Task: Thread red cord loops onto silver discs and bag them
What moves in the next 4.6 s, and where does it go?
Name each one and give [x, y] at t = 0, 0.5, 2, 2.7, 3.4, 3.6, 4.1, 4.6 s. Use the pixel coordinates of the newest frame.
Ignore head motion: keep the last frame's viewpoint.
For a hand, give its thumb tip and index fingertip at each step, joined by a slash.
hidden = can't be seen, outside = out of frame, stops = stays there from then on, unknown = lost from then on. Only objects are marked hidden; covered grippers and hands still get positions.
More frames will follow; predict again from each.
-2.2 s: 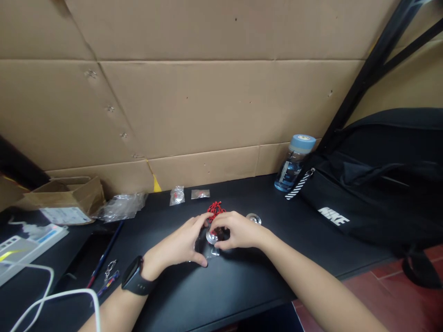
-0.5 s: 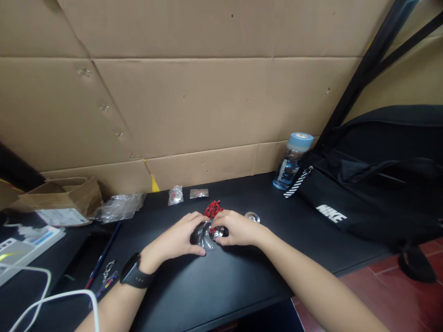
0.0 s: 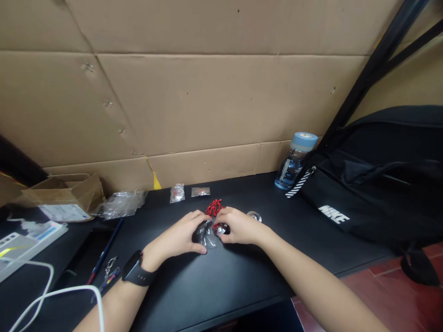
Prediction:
silver disc with red cord loop: [221, 230] [215, 234] [216, 229] [212, 233] [205, 231] [206, 231] [202, 231] [213, 225]
small clear plastic bag: [207, 237] [206, 238] [211, 239] [209, 238] [204, 236] [204, 237] [208, 238] [217, 238]
left hand: [206, 254]/[213, 222] [206, 253]/[213, 222] [207, 251]/[213, 216] [207, 250]/[215, 216] [209, 246]/[215, 212] [211, 247]/[216, 213] [199, 251]/[206, 214] [199, 229]/[214, 228]
right hand: [220, 235]/[216, 232] [216, 240]/[209, 234] [218, 236]/[214, 232] [218, 235]/[211, 231] [208, 238]/[212, 227] [211, 236]/[214, 227] [210, 231]/[218, 222] [220, 233]/[228, 225]

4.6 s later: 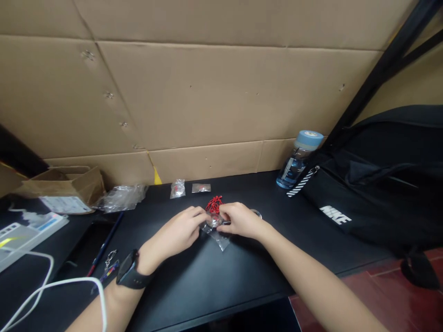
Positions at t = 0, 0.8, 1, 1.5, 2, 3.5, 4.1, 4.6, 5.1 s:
silver disc with red cord loop: [214, 221] [211, 217] [211, 216] [218, 216] [213, 215] [215, 216] [215, 220] [213, 218] [213, 207]
small clear plastic bag: [217, 235] [216, 229] [216, 228] [216, 228] [214, 227] [215, 217] [215, 220] [213, 218] [212, 209]
left hand: [200, 225]/[214, 225] [216, 257]/[227, 244] [216, 252]/[225, 245] [211, 245]/[219, 215] [210, 238]/[210, 227] [208, 214]/[204, 211] [205, 215]/[210, 215] [208, 224]/[210, 218] [209, 210]/[208, 199]
right hand: [221, 230]/[228, 222] [218, 224]/[223, 220] [218, 226]/[221, 220] [229, 225]/[216, 215] [223, 224]/[219, 225] [227, 216]/[223, 209] [229, 218]/[219, 216] [218, 223]/[216, 218] [217, 213]/[217, 200]

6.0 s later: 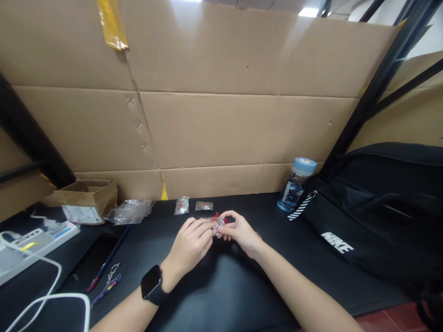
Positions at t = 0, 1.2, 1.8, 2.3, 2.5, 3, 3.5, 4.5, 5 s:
small clear plastic bag: [217, 226] [174, 203] [169, 206] stops
small clear plastic bag: hidden hidden hidden hidden hidden hidden [182, 227] [147, 228] [147, 228]
shiny silver disc: hidden [255, 240] [255, 240] [255, 240] [255, 240] [255, 240] [256, 241] [260, 232] [249, 232]
left hand: [211, 233]/[217, 232] [175, 213]/[179, 203] [185, 236]/[189, 228] [174, 241]/[177, 233] [152, 232]/[153, 220] [110, 214]/[113, 204] [173, 246]/[177, 246] [207, 224]/[207, 222] [200, 217]/[206, 210]
right hand: [217, 227]/[221, 219] [232, 216]/[231, 213] [250, 248]/[247, 230] [256, 242]/[255, 228] [256, 242]/[256, 230] [256, 241]/[255, 229] [256, 239]/[258, 228] [259, 239]/[264, 229] [246, 234]/[250, 222]

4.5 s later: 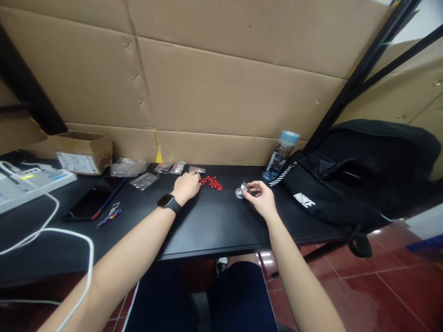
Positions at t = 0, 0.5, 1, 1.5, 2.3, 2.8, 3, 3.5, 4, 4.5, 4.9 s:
shiny silver disc: [245, 187] [236, 182] [212, 177] [215, 173] [215, 176] [214, 175] [213, 175] [215, 174] [214, 176] [212, 177] [224, 174]
small red cord loop: hidden [196, 176] [207, 173] [216, 177] [212, 178] [210, 178] [207, 176] [211, 175] [210, 176] [208, 177] [227, 173]
left hand: [200, 184]/[200, 184] [194, 177]/[200, 172] [208, 173]/[205, 172] [213, 177]/[214, 177] [212, 177]/[212, 177] [211, 177]/[212, 178] [212, 176]/[214, 177] [212, 177]/[213, 176] [210, 186]/[216, 169] [213, 185]/[213, 171] [205, 183]/[207, 176]
right hand: [244, 194]/[249, 189] [234, 187]/[238, 179] [217, 182]/[216, 169] [219, 180]/[218, 167] [217, 182]/[216, 169] [215, 181]/[216, 171] [215, 178]/[217, 171] [216, 177]/[217, 171] [216, 178]/[217, 173] [214, 178]/[213, 180] [229, 173]/[229, 175]

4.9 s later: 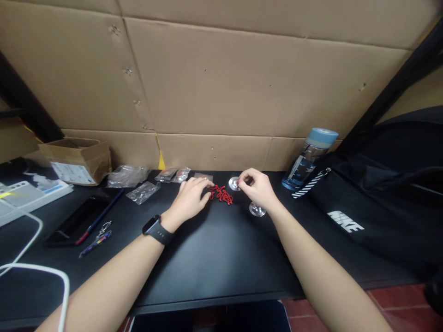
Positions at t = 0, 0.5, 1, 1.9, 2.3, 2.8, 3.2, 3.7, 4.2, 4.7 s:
shiny silver disc: [235, 184] [255, 189] [246, 191] stops
shiny silver disc: [257, 209] [257, 209] [255, 207] [226, 192] [226, 192] [222, 192] [221, 194] [221, 192] [224, 194] [244, 188]
small red cord loop: [239, 183] [255, 189] [253, 188] hidden hidden hidden hidden hidden hidden hidden
small red cord loop: hidden hidden [211, 190] [226, 193] [223, 193] [219, 195] [217, 195] [216, 191] [219, 193] [246, 187]
left hand: [211, 194]/[214, 186] [209, 196]/[212, 198] [209, 194]/[208, 197] [223, 194]/[224, 195] [223, 194]/[225, 194] [220, 194]/[222, 195] [218, 194]/[222, 195] [224, 201]/[224, 184] [224, 202]/[225, 187] [215, 200]/[217, 187]
right hand: [240, 182]/[240, 184] [253, 198]/[253, 190] [260, 216]/[256, 204] [228, 205]/[225, 185] [228, 204]/[226, 184] [223, 205]/[223, 185] [222, 202]/[221, 186] [224, 192]/[224, 191] [225, 192]/[227, 197] [245, 189]/[247, 191]

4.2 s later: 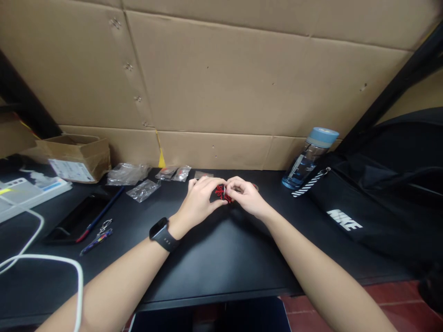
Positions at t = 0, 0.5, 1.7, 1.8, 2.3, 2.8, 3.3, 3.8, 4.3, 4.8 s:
shiny silver disc: [249, 189] [249, 189] [248, 194] [248, 193] [216, 214] [215, 213] [213, 213] [214, 214] [215, 210] [217, 198]
shiny silver disc: [226, 192] [245, 187] [249, 192] [249, 191] [223, 210] [226, 207] [223, 207] [222, 207] [222, 206] [222, 196]
small red cord loop: hidden hidden hidden hidden hidden [217, 206] [212, 207] [211, 210] [212, 203] [211, 193]
small red cord loop: [220, 191] [247, 186] hidden hidden hidden [227, 202] [226, 203] [226, 203] [226, 199] [225, 194]
left hand: [226, 200]/[226, 185] [217, 199]/[219, 186] [211, 197]/[215, 193] [211, 197]/[215, 193] [224, 204]/[224, 199] [222, 207]/[226, 201] [216, 208]/[217, 209] [212, 211]/[217, 213] [212, 204]/[219, 203] [213, 194]/[219, 189]
right hand: [226, 191]/[229, 196] [247, 187]/[248, 189] [251, 191]/[249, 193] [251, 189]/[249, 191] [223, 207]/[221, 208] [228, 206]/[222, 206] [228, 208]/[221, 207] [226, 209]/[221, 209] [226, 202]/[223, 204] [227, 197]/[226, 199]

